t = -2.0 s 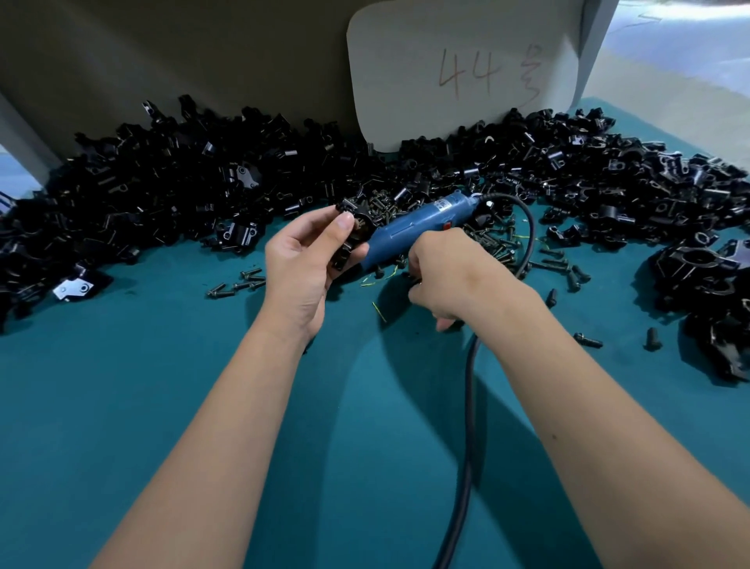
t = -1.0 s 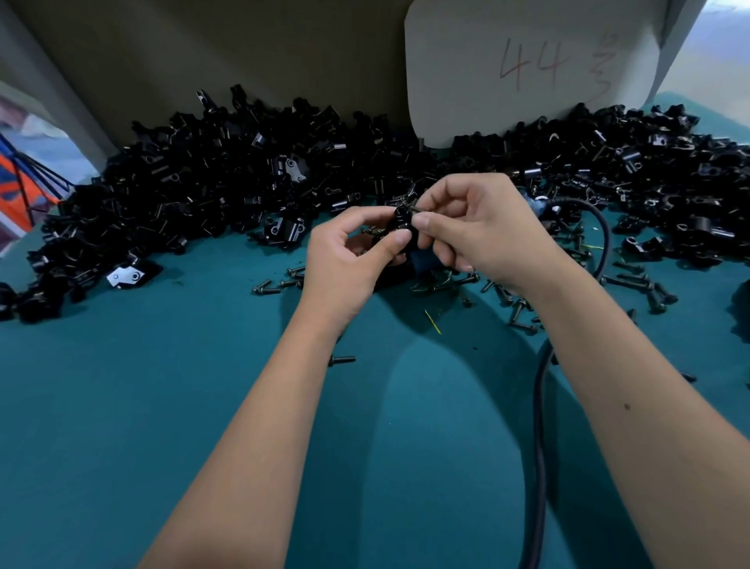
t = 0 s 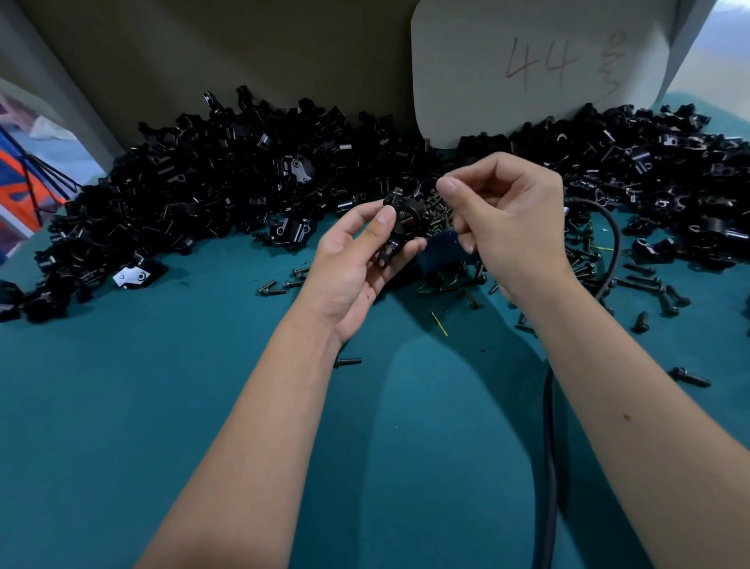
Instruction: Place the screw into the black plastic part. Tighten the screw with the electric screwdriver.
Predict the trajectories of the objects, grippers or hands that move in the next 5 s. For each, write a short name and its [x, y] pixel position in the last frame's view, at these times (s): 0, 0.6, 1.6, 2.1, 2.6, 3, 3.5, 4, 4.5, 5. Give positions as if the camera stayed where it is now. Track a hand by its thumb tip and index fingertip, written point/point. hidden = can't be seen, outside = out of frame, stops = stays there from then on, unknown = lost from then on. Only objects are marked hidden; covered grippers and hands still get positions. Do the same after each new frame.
black plastic clamp part: [401, 225] [414, 220] [403, 219] [406, 226] [361, 213] [345, 236] [342, 238] [352, 242] [342, 245] [365, 271]
blue corded electric screwdriver: [449, 250] [449, 250] [449, 250] [449, 250] [460, 240] [457, 235] [506, 178] [492, 196] [485, 176] [515, 161]
dark metal screw: [395, 197] [407, 189] [390, 188] [398, 200] [348, 186] [348, 201] hidden hidden hidden hidden
left hand: [389, 213]/[395, 210] [402, 211]/[412, 208] [388, 207]/[400, 203] [399, 221]/[402, 207] [354, 201]/[359, 202] [342, 197]/[342, 212] [335, 210]/[340, 236] [357, 207]/[362, 219] [348, 223]/[336, 243] [375, 261]/[357, 267]
right hand: [440, 184]/[446, 193] [422, 186]/[440, 205] [421, 184]/[418, 191] [408, 197]/[409, 196] [447, 188]/[462, 209] [427, 211]/[441, 230] [469, 196]/[519, 176] [502, 149]/[491, 172] [457, 141]/[488, 150] [540, 97]/[539, 111]

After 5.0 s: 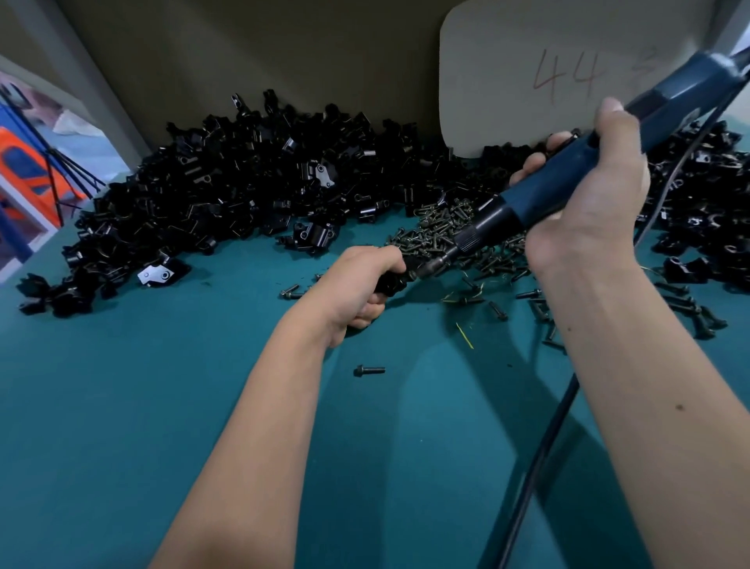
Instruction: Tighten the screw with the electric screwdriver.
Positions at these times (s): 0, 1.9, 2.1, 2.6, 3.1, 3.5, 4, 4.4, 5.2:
black plastic clamp part: [391, 279] [384, 287] [381, 276] [358, 260] [379, 253] [362, 247] [346, 248] [359, 240] [393, 264]
blue corded electric screwdriver: [562, 176] hidden [562, 224] [535, 219] [520, 223] [508, 208] [510, 223] [521, 236] [592, 199]
left hand: [402, 269]/[383, 274] [402, 272]/[383, 279] [397, 270]/[376, 279] [366, 244]/[348, 254] [389, 236]/[374, 252] [361, 216]/[367, 228] [318, 204]/[356, 234] [355, 212]/[362, 226] [388, 241]/[382, 269]

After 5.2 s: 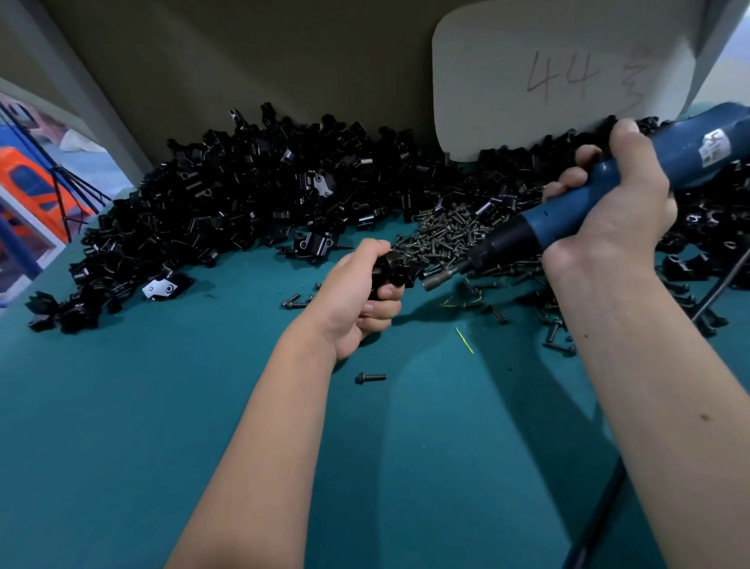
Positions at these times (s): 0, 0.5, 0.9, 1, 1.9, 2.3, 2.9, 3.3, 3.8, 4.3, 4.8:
black plastic clamp part: [391, 271] [379, 268] [381, 267] [381, 267] [390, 278] [395, 273] [392, 252] [394, 259] [364, 265] stops
blue corded electric screwdriver: [586, 201] [586, 201] [585, 202] [585, 204] [465, 273] [466, 281] [466, 281] [466, 281] [470, 277] [483, 200] [494, 220]
left hand: [386, 249]/[380, 277] [388, 246]/[383, 272] [397, 241]/[390, 270] [394, 244]/[395, 271] [405, 241]/[392, 283] [397, 232]/[425, 273] [378, 209]/[400, 237] [390, 208]/[410, 242] [364, 218]/[372, 257] [361, 228]/[368, 257] [360, 229]/[367, 260]
right hand: [598, 127]/[609, 151] [613, 122]/[623, 150] [600, 128]/[614, 157] [595, 133]/[612, 161] [439, 232]/[510, 251] [405, 250]/[416, 261] [405, 214]/[446, 262] [415, 219]/[452, 257] [451, 206]/[513, 220] [477, 168]/[516, 149] [473, 179]/[522, 156]

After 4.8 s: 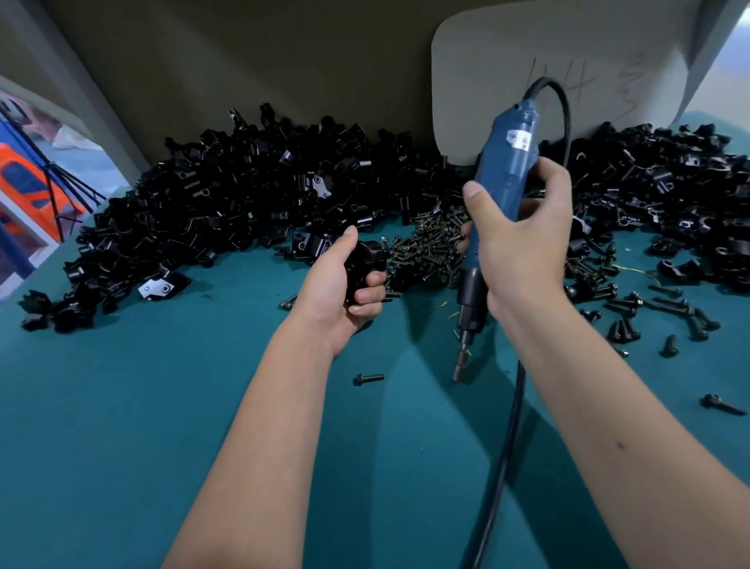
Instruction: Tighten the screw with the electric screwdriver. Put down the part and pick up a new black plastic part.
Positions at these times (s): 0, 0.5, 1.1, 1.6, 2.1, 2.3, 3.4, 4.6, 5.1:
black plastic clamp part: [363, 267] [364, 267] [381, 291] [388, 303] [387, 302] [388, 303] [375, 300] [383, 271] [389, 261]
blue corded electric screwdriver: [492, 223] [483, 243] [530, 224] [560, 225] [564, 226] [559, 234] [552, 242] [460, 276] [460, 276]
left hand: [359, 231]/[366, 261] [360, 231]/[367, 260] [395, 256]/[385, 286] [393, 287]/[385, 299] [393, 286]/[381, 298] [393, 286]/[382, 298] [381, 284]/[369, 297] [375, 212]/[407, 272] [378, 245]/[390, 248]
right hand: [472, 183]/[521, 161] [459, 201]/[504, 190] [514, 165]/[525, 187] [570, 167]/[564, 194] [574, 175]/[570, 198] [571, 182]/[564, 205] [566, 193]/[562, 215] [410, 244]/[407, 248] [414, 239]/[408, 238]

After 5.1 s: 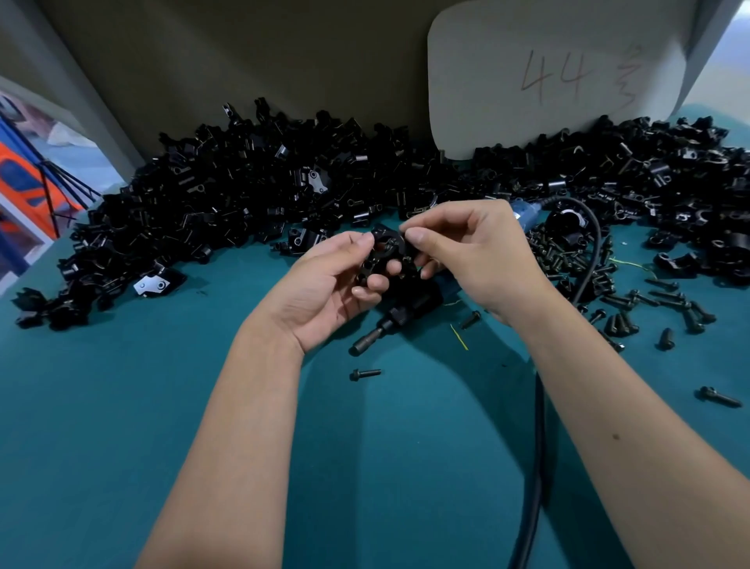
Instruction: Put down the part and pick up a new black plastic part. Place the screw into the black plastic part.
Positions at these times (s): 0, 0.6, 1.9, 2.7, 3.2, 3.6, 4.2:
black plastic clamp part: [384, 256] [382, 249] [376, 252] [370, 251] [374, 254] [376, 259] [378, 253]
left hand: [373, 240]/[386, 243] [374, 236]/[388, 231] [370, 230]/[386, 237] [367, 232]/[377, 243] [373, 234]/[379, 248] [373, 236]/[399, 245] [375, 210]/[397, 234]
right hand: [410, 233]/[403, 232] [409, 228]/[403, 227] [405, 239]/[399, 231] [414, 227]/[417, 212] [409, 237]/[403, 235] [397, 241]/[399, 243] [392, 242]/[404, 247]

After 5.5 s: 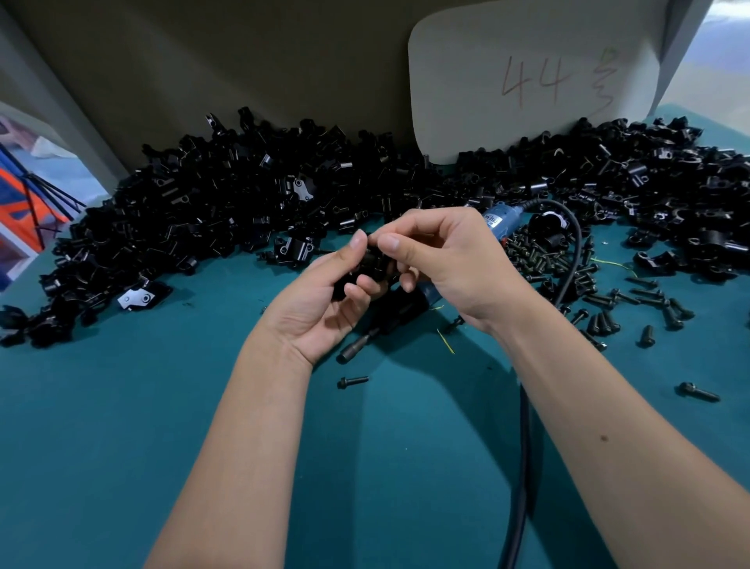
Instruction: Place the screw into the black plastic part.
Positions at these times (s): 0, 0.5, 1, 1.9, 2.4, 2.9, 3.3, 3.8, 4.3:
black plastic clamp part: [366, 269] [359, 269] [353, 275] [360, 266] [402, 235] [392, 254] [397, 239] [392, 249] [401, 247]
dark metal screw: hidden hidden hidden hidden [456, 323] [456, 323] [456, 323] [458, 320] [429, 225]
left hand: [368, 237]/[385, 243] [366, 250]/[385, 248] [366, 248]/[376, 245] [369, 239]/[376, 236] [420, 225]/[416, 213] [390, 232]/[393, 225] [419, 233]/[407, 217] [377, 230]/[393, 228] [390, 235]/[403, 230]
right hand: [381, 243]/[376, 244] [384, 253]/[376, 245] [368, 242]/[396, 262] [379, 229]/[411, 267] [431, 194]/[453, 248] [407, 227]/[439, 258] [416, 210]/[420, 250] [462, 329]/[459, 313] [442, 222]/[449, 219]

